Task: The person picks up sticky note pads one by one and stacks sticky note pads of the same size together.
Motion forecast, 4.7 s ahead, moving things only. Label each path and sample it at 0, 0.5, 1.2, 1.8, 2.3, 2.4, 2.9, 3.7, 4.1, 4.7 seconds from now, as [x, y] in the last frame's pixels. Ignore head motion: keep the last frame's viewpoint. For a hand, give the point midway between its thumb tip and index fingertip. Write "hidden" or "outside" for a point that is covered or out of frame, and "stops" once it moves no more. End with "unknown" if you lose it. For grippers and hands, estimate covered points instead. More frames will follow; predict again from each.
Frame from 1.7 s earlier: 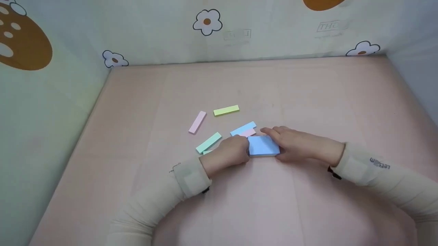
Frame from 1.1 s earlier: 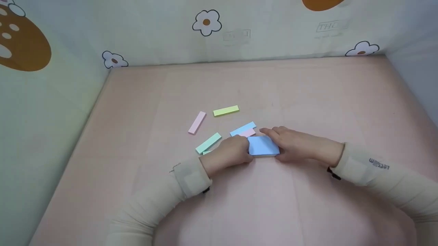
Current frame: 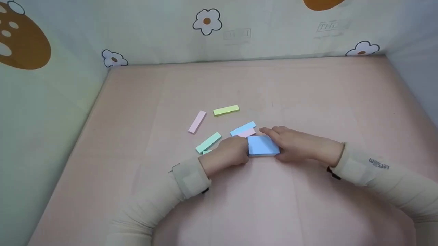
large green sticky note pad: [207, 152] [207, 152] [207, 152] [207, 152] [207, 152] [207, 152] [207, 152] [217, 161] [235, 148] [267, 137]
left hand: [244, 159] [242, 161] [242, 160] [242, 160] [230, 153] [222, 151] [204, 152] [201, 152] [210, 152] [239, 162]
right hand: [266, 145] [267, 145] [265, 125] [248, 118] [250, 122] [251, 123] [227, 151] [221, 160] [247, 150] [273, 143]

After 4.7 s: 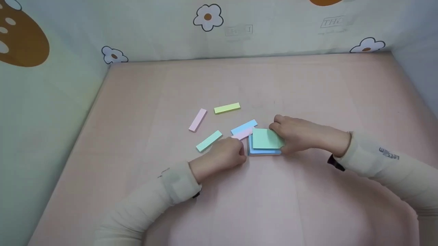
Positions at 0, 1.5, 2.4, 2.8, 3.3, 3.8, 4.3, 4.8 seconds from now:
large green sticky note pad: [268, 139] [265, 144] stops
left hand: [239, 161] [248, 155] stops

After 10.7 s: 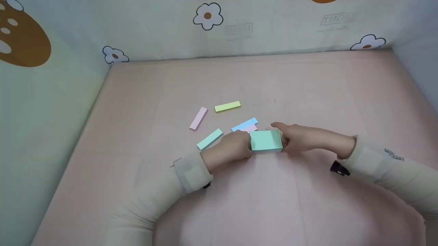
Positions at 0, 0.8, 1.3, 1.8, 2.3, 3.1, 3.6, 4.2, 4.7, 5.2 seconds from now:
left hand: [246, 154] [248, 153] [247, 154] [243, 155] [235, 150] [240, 156] [218, 144] [210, 128] stops
right hand: [276, 139] [276, 140] [276, 140] [280, 136] [281, 134] [281, 135] [279, 115] [257, 121] [250, 124] [252, 125]

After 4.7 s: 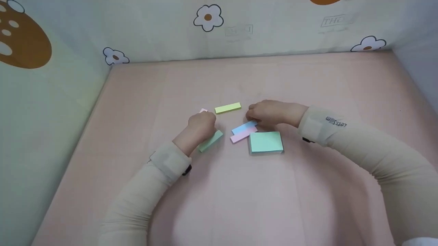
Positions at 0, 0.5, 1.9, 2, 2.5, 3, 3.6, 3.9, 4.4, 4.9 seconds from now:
narrow blue sticky note pad: [244, 127] [245, 126] [262, 116] stops
left hand: [210, 128] [210, 127] [210, 127] [210, 127] [211, 127] [208, 125] [214, 110] [215, 113] [217, 112] [218, 111]
right hand: [250, 125] [252, 126] [270, 118] [270, 118] [270, 117] [271, 112] [286, 106] stops

